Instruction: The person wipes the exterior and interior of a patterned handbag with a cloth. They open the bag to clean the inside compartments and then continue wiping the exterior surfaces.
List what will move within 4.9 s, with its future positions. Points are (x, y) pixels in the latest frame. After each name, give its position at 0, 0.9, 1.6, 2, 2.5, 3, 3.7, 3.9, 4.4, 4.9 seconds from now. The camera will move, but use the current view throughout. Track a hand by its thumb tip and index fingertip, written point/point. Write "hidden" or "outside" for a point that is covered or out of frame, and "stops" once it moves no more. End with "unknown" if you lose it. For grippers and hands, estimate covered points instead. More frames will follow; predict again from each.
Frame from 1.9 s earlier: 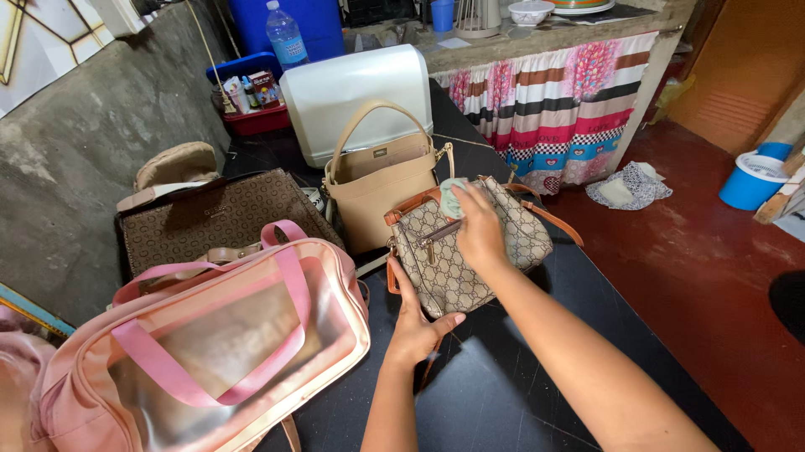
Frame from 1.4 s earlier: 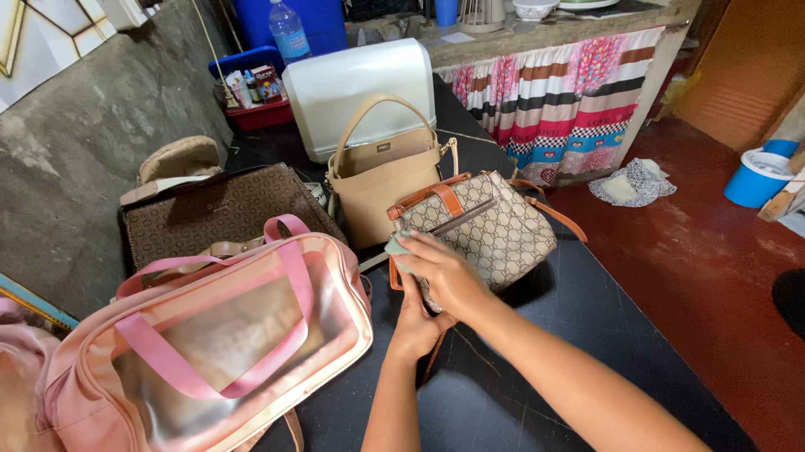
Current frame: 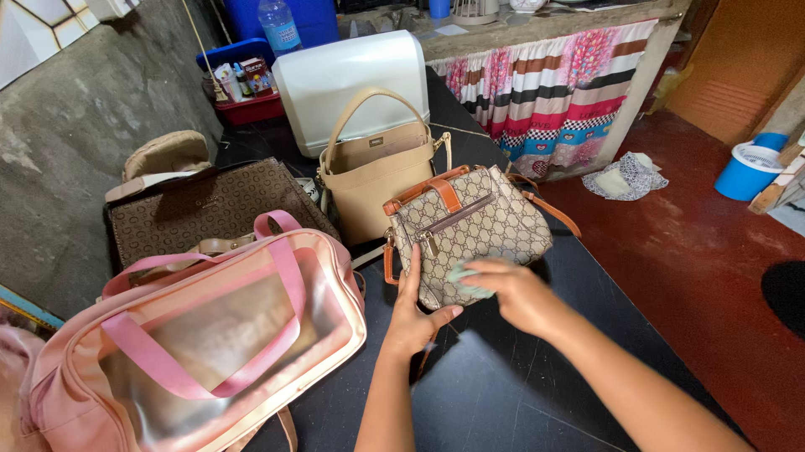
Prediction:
beige patterned handbag with orange trim: (468, 236) (463, 242) (458, 242) (465, 232) (483, 239) (472, 234) (466, 242) (474, 232) (489, 234) (477, 266)
small pale green cloth: (468, 282) (502, 220) (492, 215) (448, 240) (446, 198) (423, 280) (496, 237) (450, 252) (455, 237) (461, 217)
left hand: (460, 315)/(415, 244) (460, 312)/(412, 241) (459, 313)/(409, 242) (457, 309)/(394, 245) (458, 309)/(382, 248) (451, 312)/(387, 252) (461, 312)/(383, 248) (459, 312)/(399, 246) (431, 315)/(427, 256) (411, 286)/(383, 247)
right hand: (503, 291)/(463, 282) (520, 250)/(505, 225) (509, 237)/(499, 210) (473, 272)/(455, 235) (451, 221)/(445, 189) (442, 294)/(419, 276) (513, 264)/(495, 235) (441, 276)/(449, 243) (438, 277)/(443, 217) (455, 237)/(454, 213)

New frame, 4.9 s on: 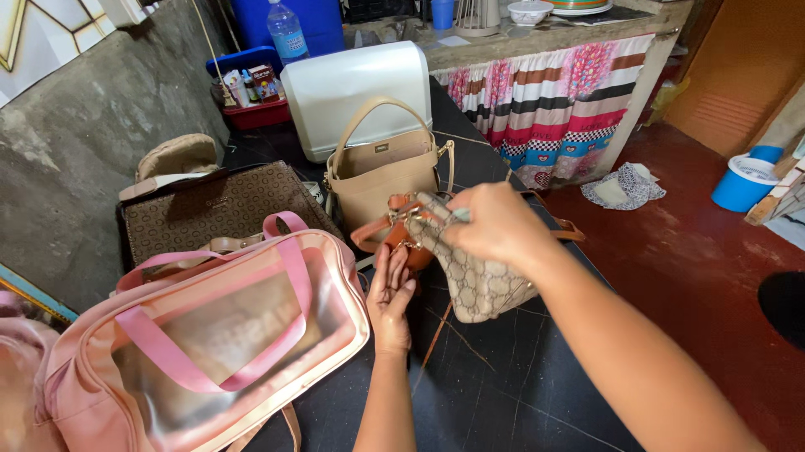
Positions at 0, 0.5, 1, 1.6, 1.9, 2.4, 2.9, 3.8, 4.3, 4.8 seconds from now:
beige patterned handbag with orange trim: (475, 264) (466, 245) (458, 247) (457, 244) (444, 239) (437, 244) (431, 248) (444, 245) (447, 238) (435, 243)
small pale green cloth: (460, 216) (496, 215) (522, 214) (491, 194) (466, 204) (445, 215) (428, 225) (408, 245) (397, 256) (440, 252)
left hand: (412, 283)/(386, 246) (400, 270)/(383, 247) (413, 273)/(372, 249) (427, 273)/(383, 249) (424, 276)/(394, 255) (396, 274)/(358, 248) (419, 281)/(362, 250) (419, 282)/(362, 248) (409, 291)/(365, 246) (413, 282)/(359, 247)
right hand: (455, 235)/(454, 213) (502, 192)/(473, 174) (523, 219)/(504, 201) (480, 212)/(477, 184) (474, 205)/(463, 196) (473, 271)/(461, 261) (426, 243)/(429, 209) (436, 247)/(412, 217) (424, 280)/(392, 253) (483, 270)/(451, 228)

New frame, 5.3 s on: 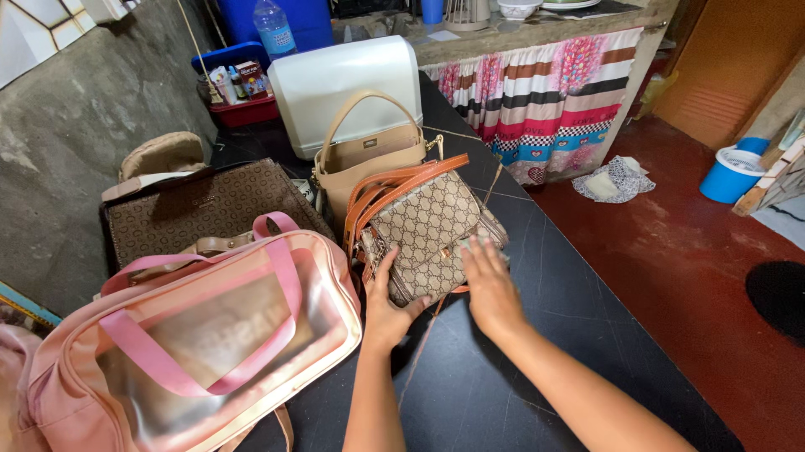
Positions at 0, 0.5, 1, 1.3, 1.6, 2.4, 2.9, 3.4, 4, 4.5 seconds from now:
beige patterned handbag with orange trim: (430, 235) (436, 232) (431, 235) (434, 239) (438, 237) (450, 234) (448, 236) (446, 235) (435, 238) (446, 232)
small pale green cloth: (475, 244) (374, 243) (408, 282) (473, 252) (476, 253) (484, 253) (485, 251) (484, 253) (488, 197) (378, 169)
left hand: (430, 305)/(396, 249) (430, 314)/(356, 249) (421, 316)/(354, 251) (431, 308)/(357, 250) (430, 281)/(367, 239) (432, 282)/(394, 206) (395, 216)/(376, 204) (378, 177)/(374, 184) (349, 166)/(362, 158) (353, 172)/(370, 169)
right hand: (489, 278)/(462, 245) (405, 269)/(378, 235) (440, 305)/(405, 292) (505, 279)/(475, 255) (505, 286)/(476, 260) (508, 283)/(479, 257) (511, 283)/(480, 256) (512, 287)/(480, 256) (498, 215)/(492, 187) (395, 203)/(360, 190)

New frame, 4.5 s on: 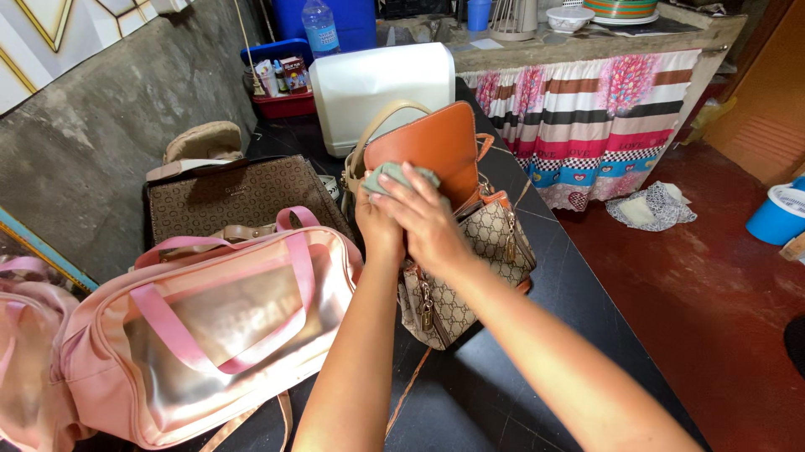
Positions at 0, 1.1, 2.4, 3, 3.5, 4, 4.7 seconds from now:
beige patterned handbag with orange trim: (459, 245) (431, 260) (436, 239) stops
small pale green cloth: (398, 177) (443, 221) (458, 271) (466, 223) (465, 229) (426, 252) (465, 225)
left hand: (374, 178)/(391, 176) (357, 169)/(376, 181) (402, 219)/(387, 202) (430, 267)/(384, 208) (430, 272)/(385, 209) stops
right hand: (411, 212)/(378, 197) (460, 242)/(444, 217) (469, 284)/(454, 272) (492, 243)/(476, 213) (476, 238)/(463, 218) (438, 252)/(421, 244) (475, 221)/(467, 222)

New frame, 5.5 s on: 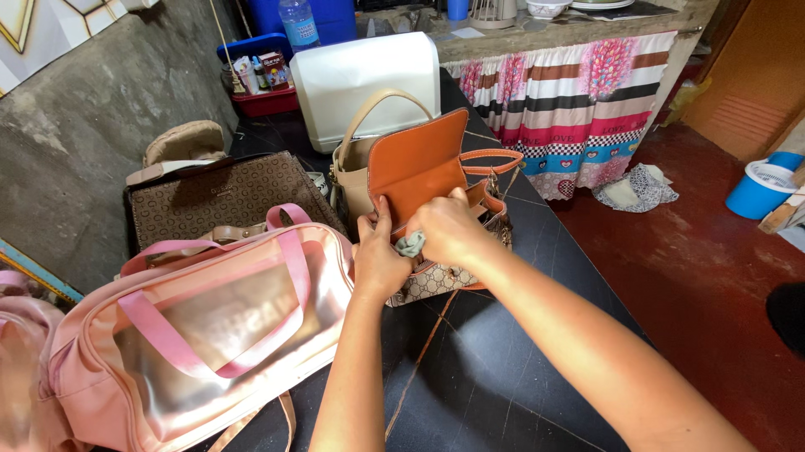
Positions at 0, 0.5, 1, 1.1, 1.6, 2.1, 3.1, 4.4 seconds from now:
small pale green cloth: (410, 245) (471, 210) (482, 252) (467, 255) (480, 249) (428, 278) (421, 280) (524, 250)
left hand: (421, 256)/(379, 198) (436, 267)/(379, 201) (421, 248)/(381, 202) stops
right hand: (429, 244)/(412, 244) (494, 218)/(468, 204) (506, 252)/(483, 243) (494, 257)/(475, 248) (494, 246)/(479, 237) (449, 276)/(435, 270) (438, 279)/(430, 268) (465, 273)/(462, 266)

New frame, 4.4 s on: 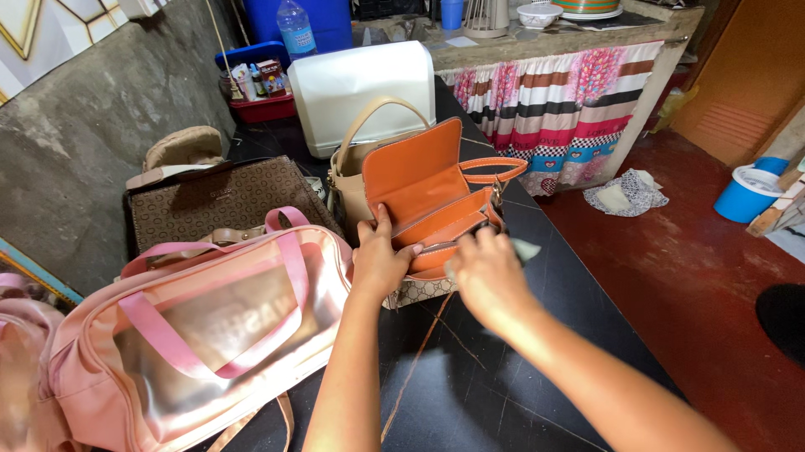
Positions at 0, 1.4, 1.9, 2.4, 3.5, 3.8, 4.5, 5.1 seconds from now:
small pale green cloth: (518, 251) (457, 268) (472, 258) (445, 261) (521, 180) (519, 195) (446, 203) (452, 215)
left hand: (420, 248)/(377, 206) (421, 247)/(377, 204) (418, 245)/(375, 205) (423, 266)/(369, 203) (429, 274)/(369, 203) stops
right hand: (461, 273)/(459, 267) (455, 271)/(459, 268) (477, 266)/(474, 255) (476, 271)/(444, 253) (475, 205)/(476, 205) (466, 207)/(473, 200) (461, 210)/(450, 195) (471, 218)/(452, 209)

